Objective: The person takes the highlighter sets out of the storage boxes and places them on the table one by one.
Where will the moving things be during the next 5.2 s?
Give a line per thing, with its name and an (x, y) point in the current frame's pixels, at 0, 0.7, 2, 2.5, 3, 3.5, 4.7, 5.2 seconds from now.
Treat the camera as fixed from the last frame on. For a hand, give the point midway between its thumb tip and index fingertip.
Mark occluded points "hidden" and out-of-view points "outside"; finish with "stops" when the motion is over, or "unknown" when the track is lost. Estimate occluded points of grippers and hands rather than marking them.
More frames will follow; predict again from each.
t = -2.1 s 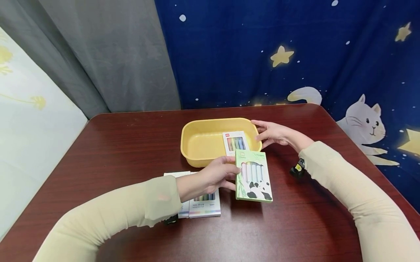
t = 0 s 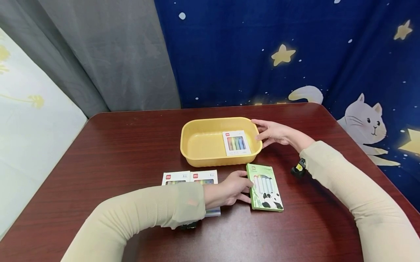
left hand: (248, 180) (246, 184) (234, 135) (223, 128) (221, 132) (223, 134) (226, 134) (227, 136)

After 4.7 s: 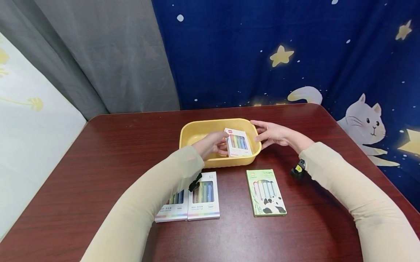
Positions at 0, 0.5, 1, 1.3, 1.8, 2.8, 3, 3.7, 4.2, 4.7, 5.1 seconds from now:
white highlighter box: (238, 142) (238, 142) (234, 138) (233, 135) (235, 136) (241, 163) (241, 171) (234, 189) (237, 191) stops
left hand: (225, 136) (227, 138) (221, 133) (219, 130) (221, 130) (225, 154) (225, 161) (220, 179) (222, 182) (221, 181) (216, 178)

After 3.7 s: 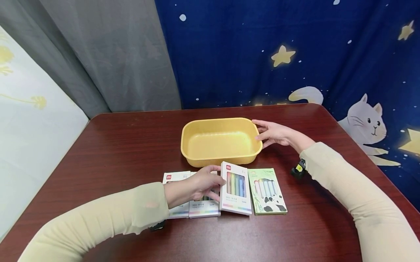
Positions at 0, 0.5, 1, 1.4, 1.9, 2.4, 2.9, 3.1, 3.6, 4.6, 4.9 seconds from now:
left hand: (221, 177) (223, 180) (223, 179) (218, 177) (211, 172) (197, 164) (171, 145) (164, 145) (164, 166) (171, 199) (169, 200)
right hand: (251, 130) (251, 130) (251, 129) (251, 129) (251, 129) (253, 126) (268, 116) (272, 117) (267, 145) (266, 194) (268, 195)

